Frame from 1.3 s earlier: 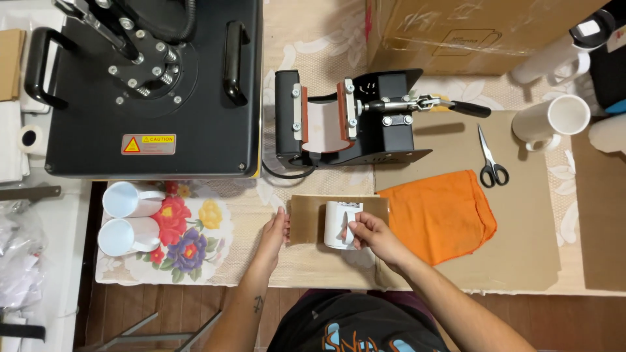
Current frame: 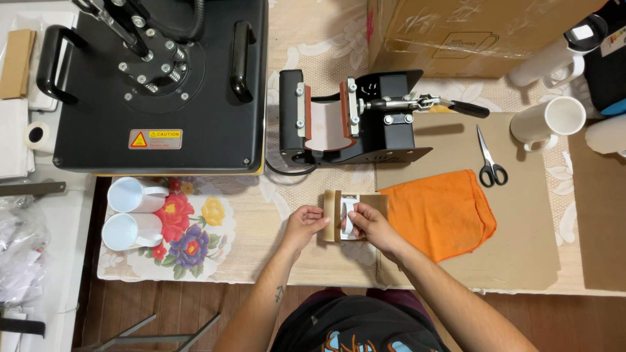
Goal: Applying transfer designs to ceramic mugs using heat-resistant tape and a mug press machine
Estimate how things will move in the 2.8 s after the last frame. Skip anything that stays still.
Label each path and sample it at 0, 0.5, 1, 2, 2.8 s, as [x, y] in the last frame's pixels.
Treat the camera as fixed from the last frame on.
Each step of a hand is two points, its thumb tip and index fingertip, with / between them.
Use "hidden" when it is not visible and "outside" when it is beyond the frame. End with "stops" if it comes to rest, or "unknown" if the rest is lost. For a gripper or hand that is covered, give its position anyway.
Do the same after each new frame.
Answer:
white mug with taped transfer paper: [348, 218] [352, 216] [354, 215] [341, 216] [324, 204]
brown protective wrap sheet: [331, 217] [335, 217] [335, 217] [330, 217] [341, 207]
left hand: [330, 220]/[321, 210] [336, 222]/[320, 206] [337, 222]/[320, 206] [329, 216]/[327, 216] [345, 213]/[303, 187]
right hand: [348, 210]/[344, 214] [355, 213]/[382, 191] [356, 213]/[402, 188] [362, 208]/[376, 192] [347, 241]/[357, 202]

